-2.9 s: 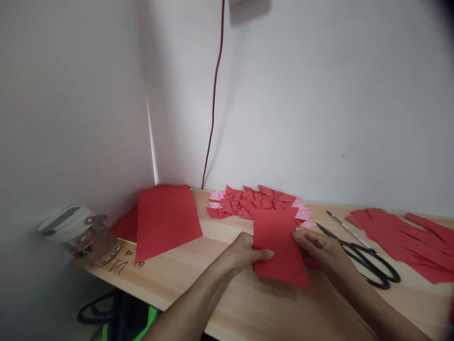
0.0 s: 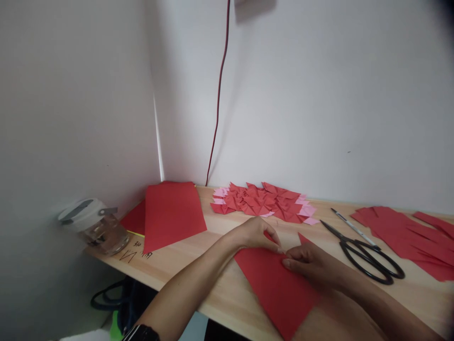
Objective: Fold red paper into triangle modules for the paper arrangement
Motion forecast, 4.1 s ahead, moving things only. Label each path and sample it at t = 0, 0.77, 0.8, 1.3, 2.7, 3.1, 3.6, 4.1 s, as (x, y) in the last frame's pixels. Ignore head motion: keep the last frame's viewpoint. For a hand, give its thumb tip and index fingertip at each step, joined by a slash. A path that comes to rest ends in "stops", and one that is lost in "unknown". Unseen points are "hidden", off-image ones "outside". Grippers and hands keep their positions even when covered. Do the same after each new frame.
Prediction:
red rectangular paper sheet: (278, 286) (269, 277) (269, 277) (271, 273) (281, 257) (284, 254) (286, 245) (282, 237)
left hand: (284, 253)/(282, 251) (267, 243)/(264, 239) (267, 243)/(264, 239) (260, 235)/(258, 236) (264, 231)/(256, 237) (263, 228)/(259, 235) (260, 222)/(263, 230) (275, 239)/(276, 232)
right hand: (282, 259)/(303, 275) (283, 258)/(299, 274) (283, 258)/(299, 274) (287, 256)/(304, 272) (288, 234)/(304, 251) (292, 231)/(307, 249) (298, 228)/(309, 245) (298, 228)/(303, 243)

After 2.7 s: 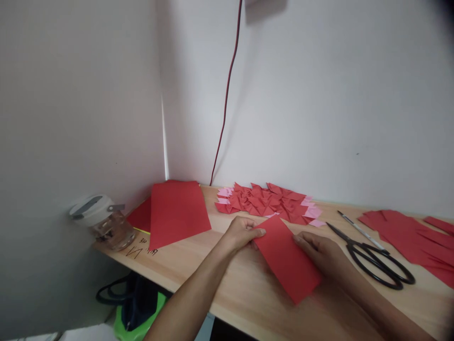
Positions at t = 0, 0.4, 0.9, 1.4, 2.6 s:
red rectangular paper sheet: (287, 258) (290, 255) (292, 246) (288, 238) (280, 254)
left hand: (270, 232)/(262, 237) (269, 228)/(264, 235) (267, 222)/(269, 230) (281, 240)/(282, 233) (258, 211)/(264, 210)
right hand: (294, 235)/(310, 253) (298, 233)/(313, 250) (304, 230)/(315, 247) (304, 229)/(309, 244) (294, 237)/(301, 254)

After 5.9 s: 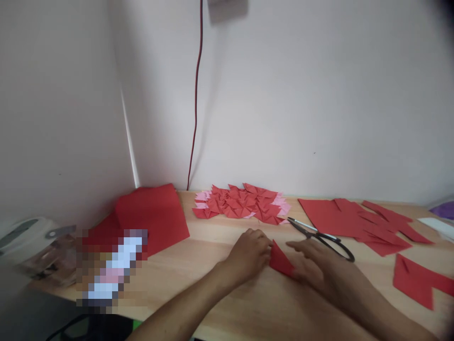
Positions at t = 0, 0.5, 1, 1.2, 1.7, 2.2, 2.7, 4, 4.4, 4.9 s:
folded red paper triangle: (280, 260) (276, 246) (258, 227) (259, 228) (262, 228) (263, 225) (261, 221) (266, 241) (262, 245) (249, 237)
left hand: (270, 254)/(274, 253) (260, 249)/(268, 234) (251, 221)/(251, 219) (254, 226)/(250, 220) (259, 231)/(265, 224) (256, 224)/(255, 218) (253, 222)/(253, 219) (260, 236)/(265, 238) (259, 240)/(260, 243) (247, 231)/(245, 237)
right hand: (296, 262)/(290, 244) (289, 249)/(285, 255) (264, 245)/(259, 219) (268, 236)/(258, 228) (270, 237)/(263, 232) (269, 240)/(265, 222) (276, 235)/(268, 219) (264, 237)/(263, 240) (263, 245)/(264, 250) (269, 241)/(271, 249)

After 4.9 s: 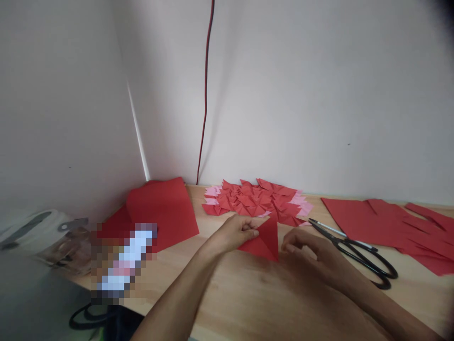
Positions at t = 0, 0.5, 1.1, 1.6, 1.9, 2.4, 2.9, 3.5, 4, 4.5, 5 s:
folded red paper triangle: (265, 241) (262, 249) (265, 254) (267, 249) stops
left hand: (262, 234)/(259, 240) (262, 240)/(261, 245) (252, 252)/(260, 254) (260, 252)/(259, 256) (261, 249)/(256, 252) (260, 248)/(257, 249) (257, 246)/(256, 249) (256, 246)/(256, 249) (254, 248)/(256, 249) (250, 258)/(261, 250) (260, 265)/(263, 250)
right hand: (289, 247)/(289, 255) (279, 260)/(267, 259) (278, 263)/(269, 267) (274, 249)/(280, 260) (273, 247)/(282, 258) stops

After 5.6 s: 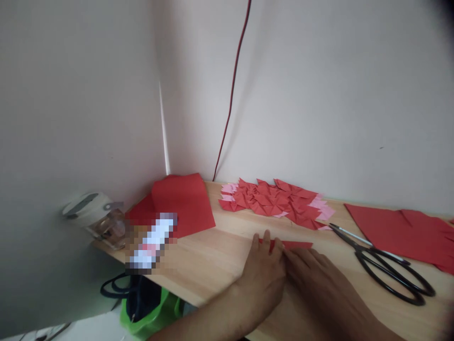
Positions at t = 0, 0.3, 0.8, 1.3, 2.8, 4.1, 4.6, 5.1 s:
left hand: (283, 271)/(284, 250) (283, 268)/(284, 251) (188, 255)/(191, 248) (283, 265)/(281, 256) (282, 265)/(283, 249) (278, 264)/(280, 251) (279, 263)/(280, 249) (273, 264)/(278, 251)
right hand: (303, 269)/(282, 256) (306, 277)/(285, 263) (300, 275)/(286, 262) (302, 272)/(287, 264) (291, 277)/(286, 250) (291, 275)/(288, 252) (287, 281)/(280, 250) (287, 282)/(280, 253)

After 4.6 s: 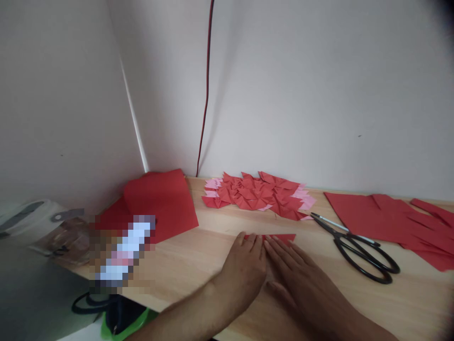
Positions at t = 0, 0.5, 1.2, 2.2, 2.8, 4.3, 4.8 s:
left hand: (264, 260)/(265, 244) (259, 261)/(263, 246) (259, 262)/(263, 247) (268, 254)/(258, 243) (265, 250)/(263, 247) (268, 255)/(268, 258) (266, 253)/(268, 257)
right hand: (272, 277)/(265, 246) (273, 279)/(265, 248) (285, 274)/(283, 241) (275, 247)/(275, 240) (275, 245)/(272, 239) (277, 253)/(277, 259) (274, 252)/(274, 260)

